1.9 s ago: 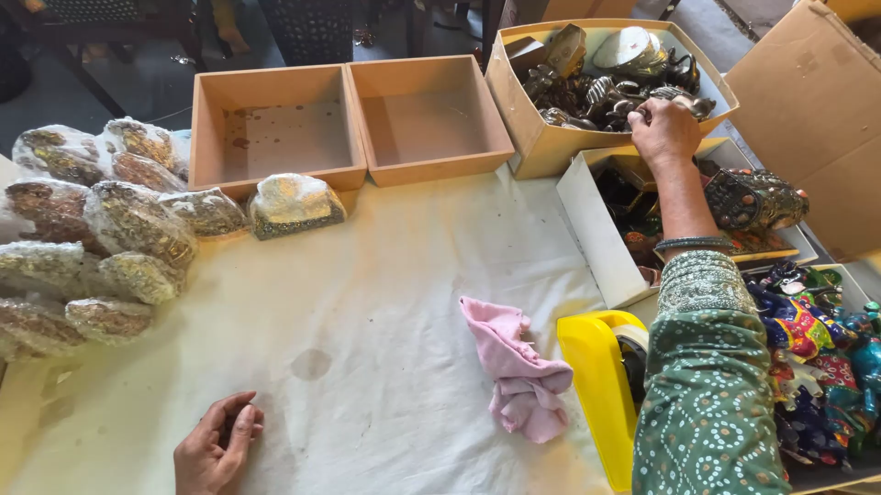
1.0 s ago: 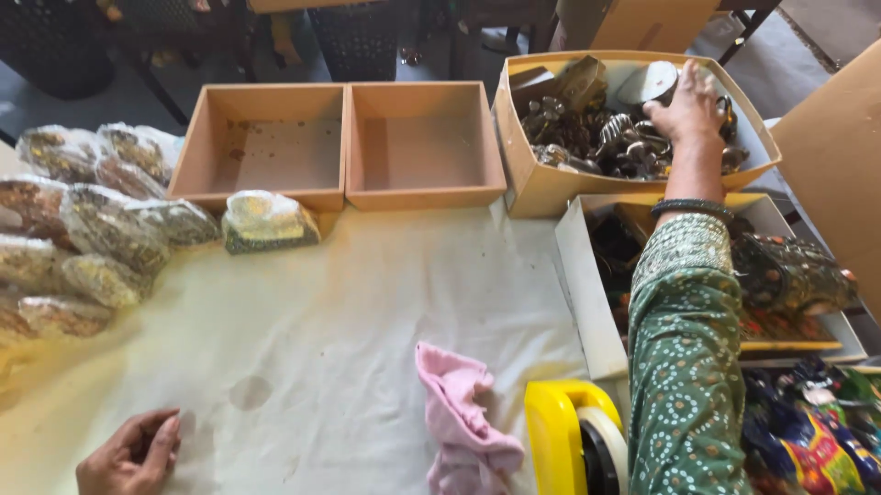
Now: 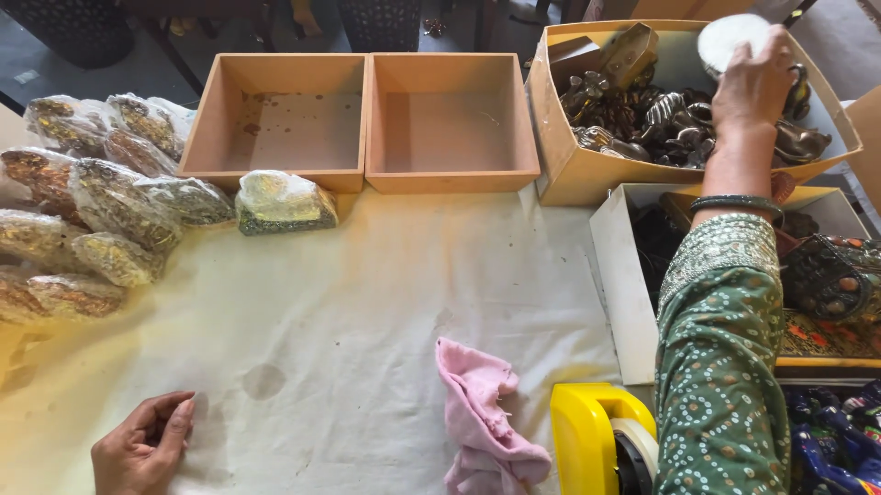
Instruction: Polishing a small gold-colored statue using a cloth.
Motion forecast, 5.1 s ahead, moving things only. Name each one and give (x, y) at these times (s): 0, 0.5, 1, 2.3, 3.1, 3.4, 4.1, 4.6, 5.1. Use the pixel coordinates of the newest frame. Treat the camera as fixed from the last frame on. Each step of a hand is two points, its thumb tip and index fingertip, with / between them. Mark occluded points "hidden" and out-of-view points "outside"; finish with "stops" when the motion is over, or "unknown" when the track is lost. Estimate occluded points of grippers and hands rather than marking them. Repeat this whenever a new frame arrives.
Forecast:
small gold-colored Ganesha statue: (736, 49) (731, 56) (583, 93) (234, 480) (254, 462) (239, 445) (219, 454) (223, 441) (225, 446)
pink cloth: (487, 421) (487, 421) (487, 421) (487, 421) (422, 417) (242, 406) (443, 423) (326, 443) (350, 445)
left hand: (186, 407)/(188, 395) (192, 408)/(184, 400) (206, 412)/(200, 403) (287, 426)/(268, 376) (288, 438)/(261, 342) (295, 452)/(259, 344) (275, 452)/(262, 375) (280, 451)/(268, 384) (280, 453)/(265, 382)
right hand: (738, 63)/(755, 39) (807, 42)/(826, 37) (671, 25)/(681, 12) outside (425, 431)/(444, 432) (281, 460)/(252, 425) (472, 399)/(453, 401) (320, 435)/(298, 398) (350, 451)/(337, 439)

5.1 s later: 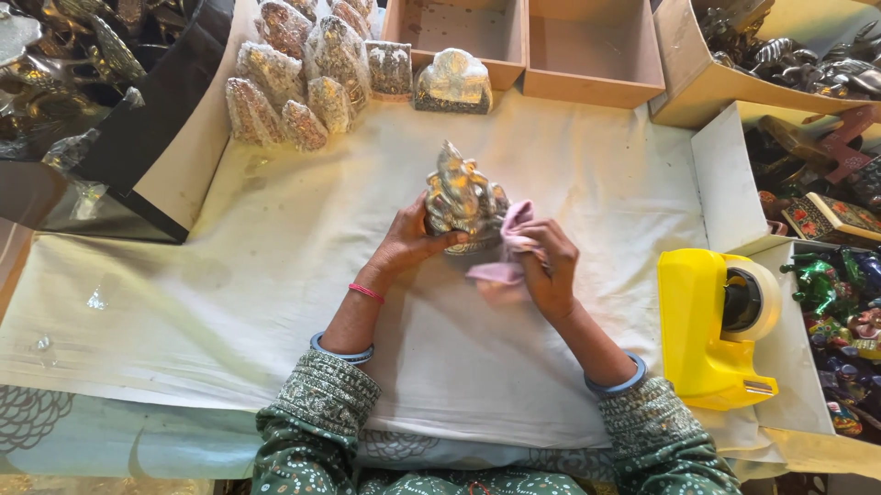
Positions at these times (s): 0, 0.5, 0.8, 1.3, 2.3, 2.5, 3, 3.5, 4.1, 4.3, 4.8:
small gold-colored Ganesha statue: (463, 201) (468, 200) (466, 196) (474, 192) (467, 212) (467, 215) (482, 200) (473, 205) (469, 198) stops
pink cloth: (509, 250) (490, 250) (500, 250) (448, 238) (496, 230) (495, 237) (455, 238) (489, 255) (508, 252) (509, 248) (500, 245)
left hand: (466, 240)/(454, 193) (469, 253)/(459, 216) (467, 247)/(457, 213) (459, 250)/(459, 216) (461, 253)/(460, 207) (462, 253)/(460, 204) (459, 250)/(464, 210) (458, 248)/(462, 210) (464, 248)/(465, 207) (466, 244)/(463, 207) (461, 243)/(458, 211)
right hand: (515, 248)/(511, 235) (501, 259)/(489, 215) (507, 254)/(503, 232) (452, 264)/(435, 237) (496, 232)/(494, 206) (505, 240)/(501, 223) (461, 261)/(448, 227) (490, 246)/(491, 240) (519, 214)/(508, 188) (527, 213)/(517, 192) (509, 235)/(501, 221)

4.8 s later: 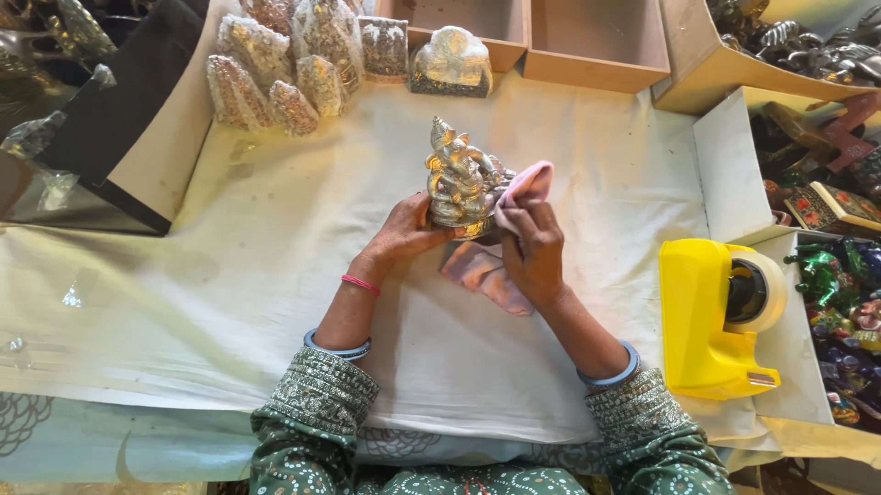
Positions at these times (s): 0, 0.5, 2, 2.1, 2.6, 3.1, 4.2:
small gold-colored Ganesha statue: (463, 183) (458, 185) (469, 200) (470, 203) (463, 203) (463, 186) (474, 195)
pink cloth: (501, 237) (491, 239) (479, 246) (499, 244) (485, 251) (504, 233) (516, 236)
left hand: (459, 233)/(456, 201) (460, 237)/(454, 202) (455, 244)/(456, 205) (455, 246)/(457, 205) (454, 238)/(460, 205) (468, 239)/(464, 196) (474, 243)/(466, 203)
right hand: (509, 226)/(501, 211) (507, 235)/(493, 220) (491, 258)/(484, 227) (522, 237)/(517, 216) (504, 221)/(491, 184) (526, 235)/(514, 225) (509, 175)/(510, 161)

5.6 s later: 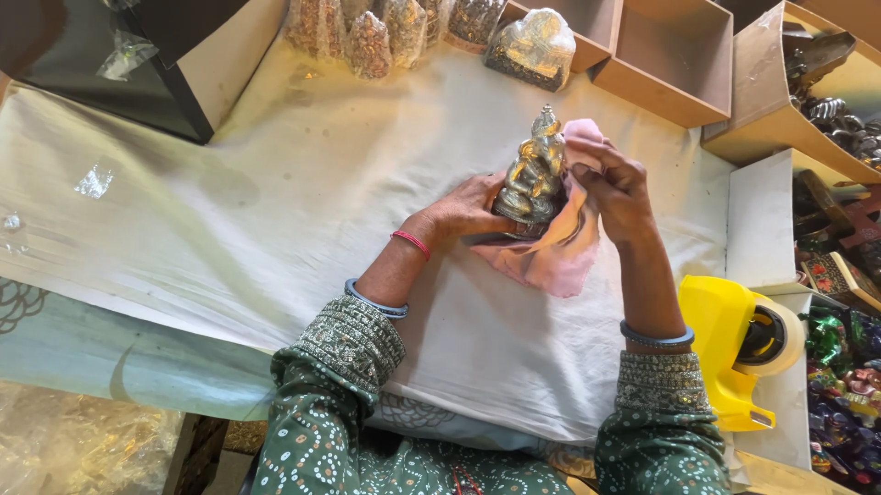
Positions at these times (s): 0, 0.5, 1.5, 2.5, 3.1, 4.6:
small gold-colored Ganesha statue: (534, 176) (535, 179) (546, 162) (550, 183) (545, 178) (542, 165)
pink cloth: (563, 234) (565, 233) (561, 198) (570, 267) (544, 239) (549, 220)
left hand: (521, 233)/(530, 186) (522, 233)/(530, 192) (515, 232)/(526, 191) (540, 230)/(530, 197) (531, 232)/(525, 198) (525, 230)/(524, 196)
right hand: (572, 173)/(564, 154) (576, 182)/(580, 146) (520, 235)/(536, 172) (591, 268)/(603, 262) (561, 260)/(560, 216) (546, 249)/(547, 209)

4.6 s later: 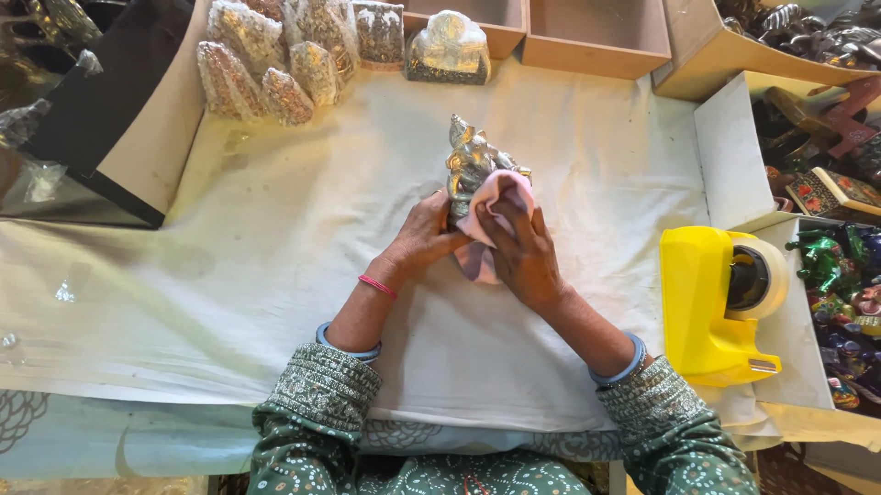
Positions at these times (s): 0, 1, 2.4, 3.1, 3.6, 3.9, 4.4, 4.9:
small gold-colored Ganesha statue: (475, 165) (476, 181) (482, 185) (481, 179) (475, 186) (487, 186) (503, 184) (523, 159)
pink cloth: (487, 217) (515, 233) (509, 230) (499, 227) (514, 235) (510, 245) (516, 246) (532, 233)
left hand: (474, 231)/(467, 198) (481, 234)/(477, 203) (481, 240)/(471, 205) (478, 237)/(469, 203) (489, 235)/(475, 202) (459, 190)/(476, 190) (503, 168)/(490, 150) (535, 143)/(504, 131)
right hand: (495, 244)/(480, 207) (530, 223)/(517, 178) (520, 239)/(504, 223) (497, 250)/(480, 225) (524, 232)/(517, 203) (522, 212)/(527, 190) (538, 204)/(532, 183) (546, 222)/(547, 200)

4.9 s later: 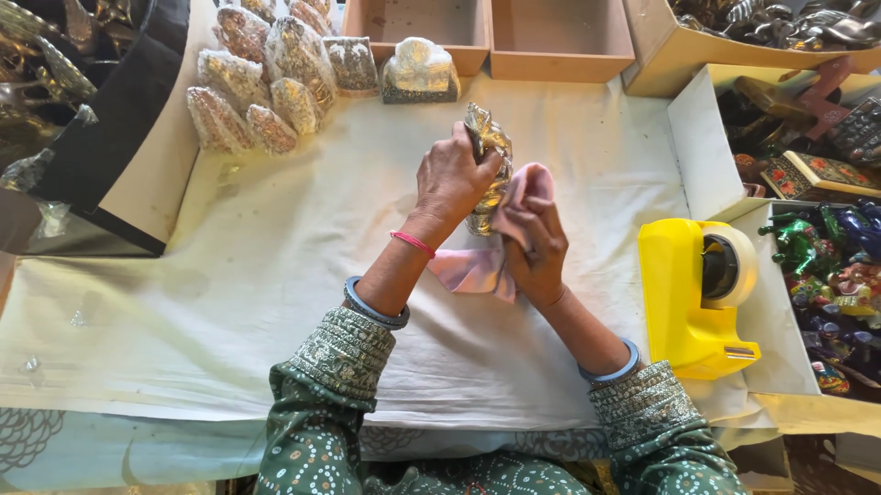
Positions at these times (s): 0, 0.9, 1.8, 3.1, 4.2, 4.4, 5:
small gold-colored Ganesha statue: (490, 168) (467, 187) (454, 207) (450, 213) stops
pink cloth: (501, 239) (499, 246) (479, 254) (505, 239) (486, 245) (492, 247) (492, 261)
left hand: (499, 151)/(469, 143) (461, 173)/(455, 152) (448, 213)/(441, 195) (435, 235)/(426, 188) (430, 237)/(428, 185) (431, 238)/(427, 184) (418, 236)/(424, 188)
right hand: (515, 227)/(512, 206) (520, 214)/(508, 198) (489, 238)/(479, 216) (519, 212)/(514, 200) (494, 235)/(483, 208) (496, 229)/(484, 217) (491, 236)/(490, 194)

